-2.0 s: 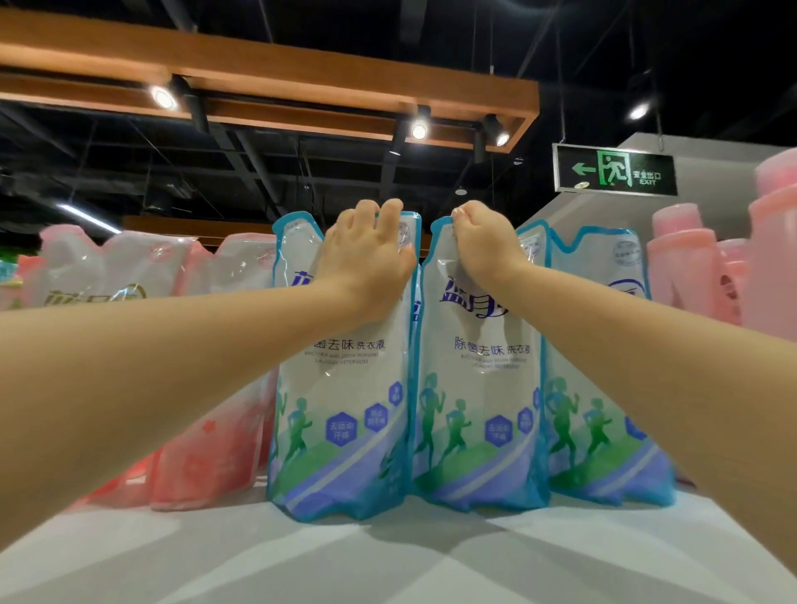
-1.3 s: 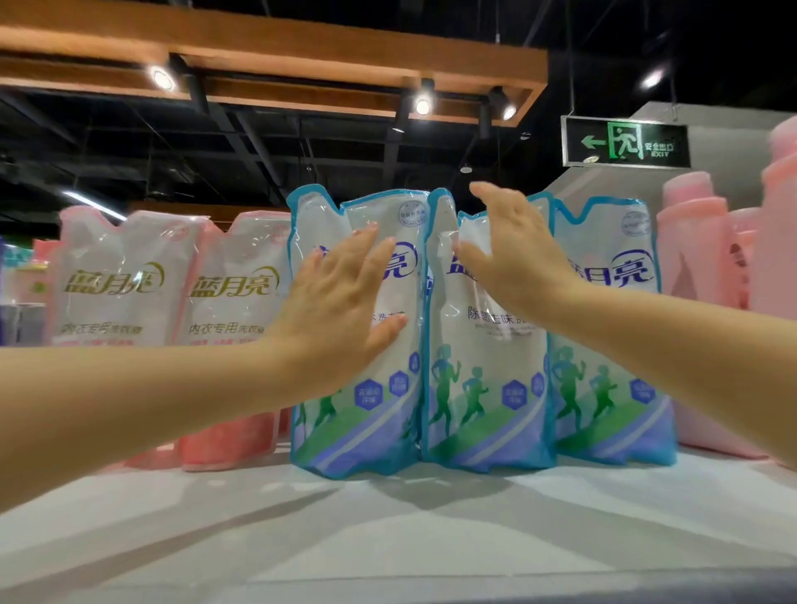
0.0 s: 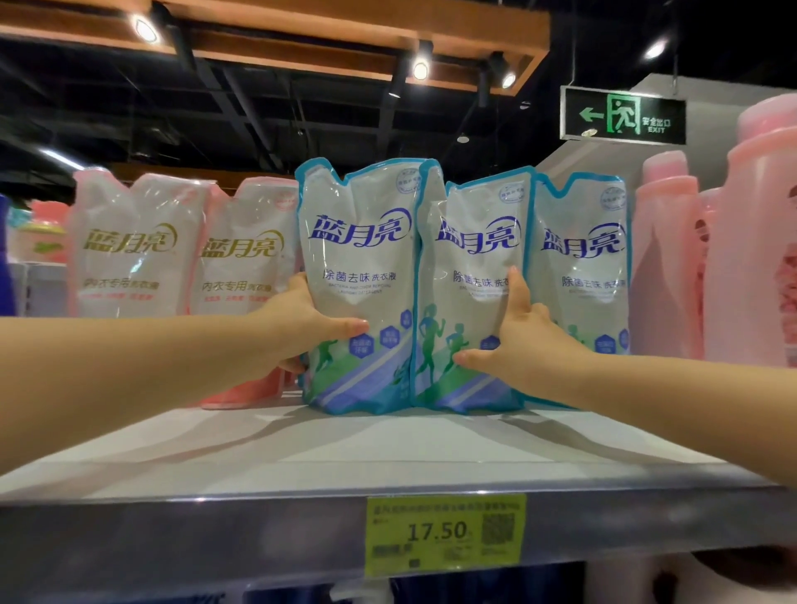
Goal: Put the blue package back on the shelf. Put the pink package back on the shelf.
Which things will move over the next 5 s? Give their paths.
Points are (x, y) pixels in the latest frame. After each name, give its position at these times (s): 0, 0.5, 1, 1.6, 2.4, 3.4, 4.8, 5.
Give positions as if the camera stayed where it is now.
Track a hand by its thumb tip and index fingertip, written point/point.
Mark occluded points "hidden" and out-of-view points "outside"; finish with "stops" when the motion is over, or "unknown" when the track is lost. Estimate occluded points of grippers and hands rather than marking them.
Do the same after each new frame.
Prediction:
blue and white detergent pouch: (361, 286) (364, 287) (377, 286) stops
left hand: (371, 320)/(323, 288) (371, 321)/(320, 287) (379, 307)/(336, 230) (369, 370)/(334, 289) unknown
right hand: (451, 350)/(515, 261) (451, 351)/(515, 260) (476, 334)/(526, 244) (498, 387)/(516, 327) unknown

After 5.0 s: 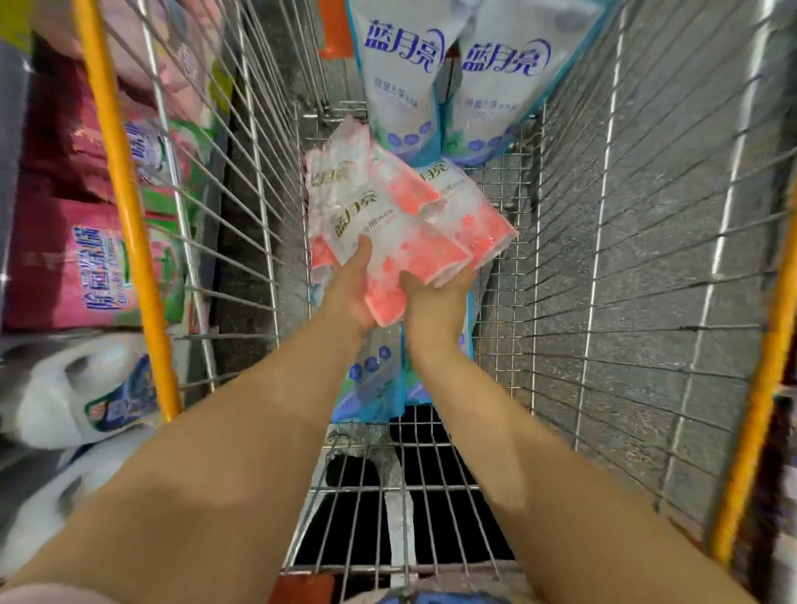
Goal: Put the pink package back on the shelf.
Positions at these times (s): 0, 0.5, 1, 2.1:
pink and white detergent pouch: (391, 245) (399, 320) hidden hidden
left hand: (368, 237)/(403, 237) (385, 320)/(402, 309) unknown
right hand: (399, 275)/(443, 263) (485, 372)/(477, 385) unknown

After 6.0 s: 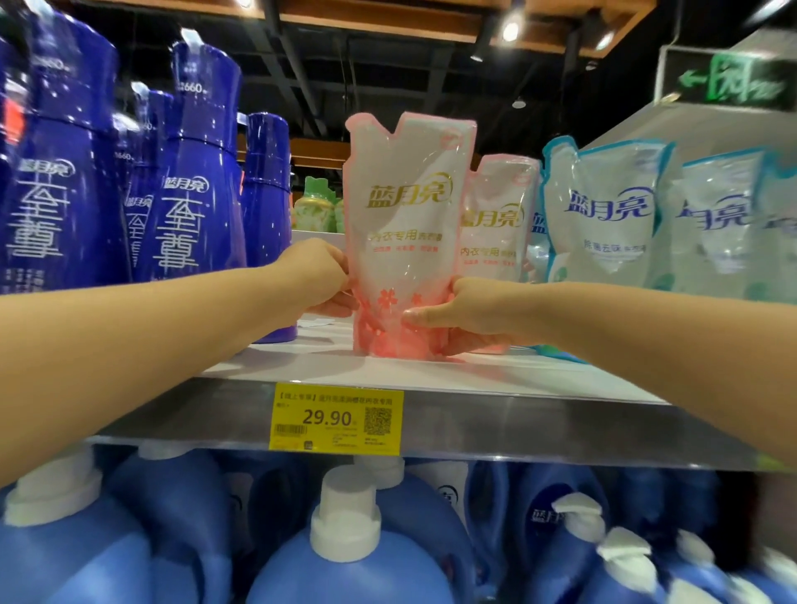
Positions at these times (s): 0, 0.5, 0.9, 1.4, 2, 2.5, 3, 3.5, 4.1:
pink and white detergent pouch: (405, 237) (421, 232) stops
left hand: (354, 282)/(361, 284) (438, 265)/(424, 256) unknown
right hand: (388, 321)/(403, 327) (506, 317)/(521, 300) unknown

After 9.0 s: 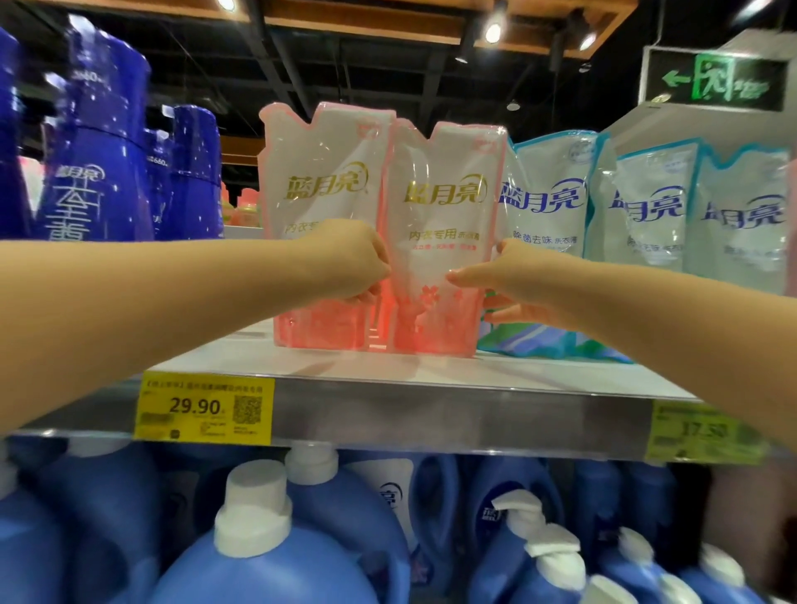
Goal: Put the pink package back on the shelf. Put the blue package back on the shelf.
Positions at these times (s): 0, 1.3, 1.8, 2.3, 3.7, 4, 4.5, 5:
pink and white detergent pouch: (442, 239) (441, 238) (441, 237) (451, 223) stops
left hand: (384, 274)/(388, 280) (387, 281)/(400, 292) (392, 261)/(408, 279) (628, 328)/(632, 327) unknown
right hand: (437, 282)/(467, 269) (425, 309)/(481, 255) (428, 301)/(479, 257) (594, 341)/(592, 308) unknown

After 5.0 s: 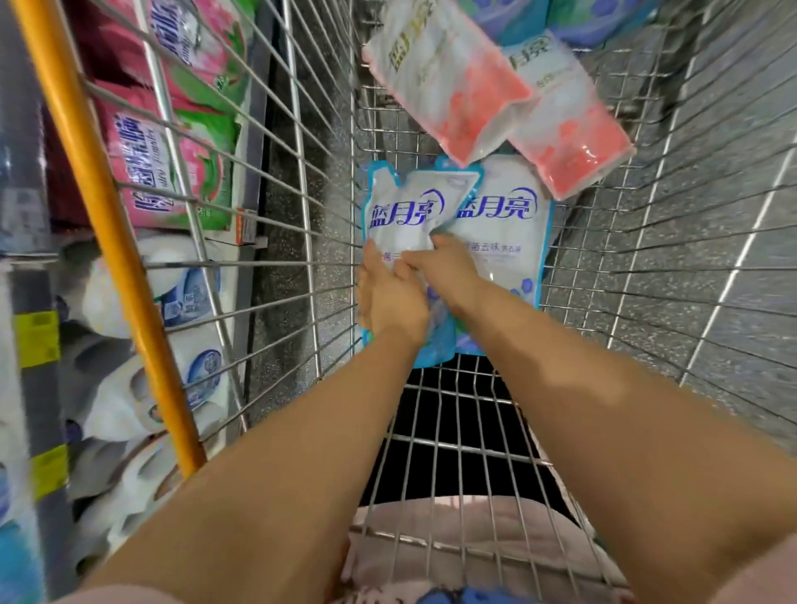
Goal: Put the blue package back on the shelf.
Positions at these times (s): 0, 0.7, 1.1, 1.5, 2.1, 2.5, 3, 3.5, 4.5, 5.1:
blue and white detergent pouch: (411, 255) (550, 298) hidden hidden hidden hidden hidden hidden hidden hidden
left hand: (392, 261)/(365, 239) (553, 208)/(482, 175) unknown
right hand: (398, 259)/(397, 246) (540, 319)/(562, 276) unknown

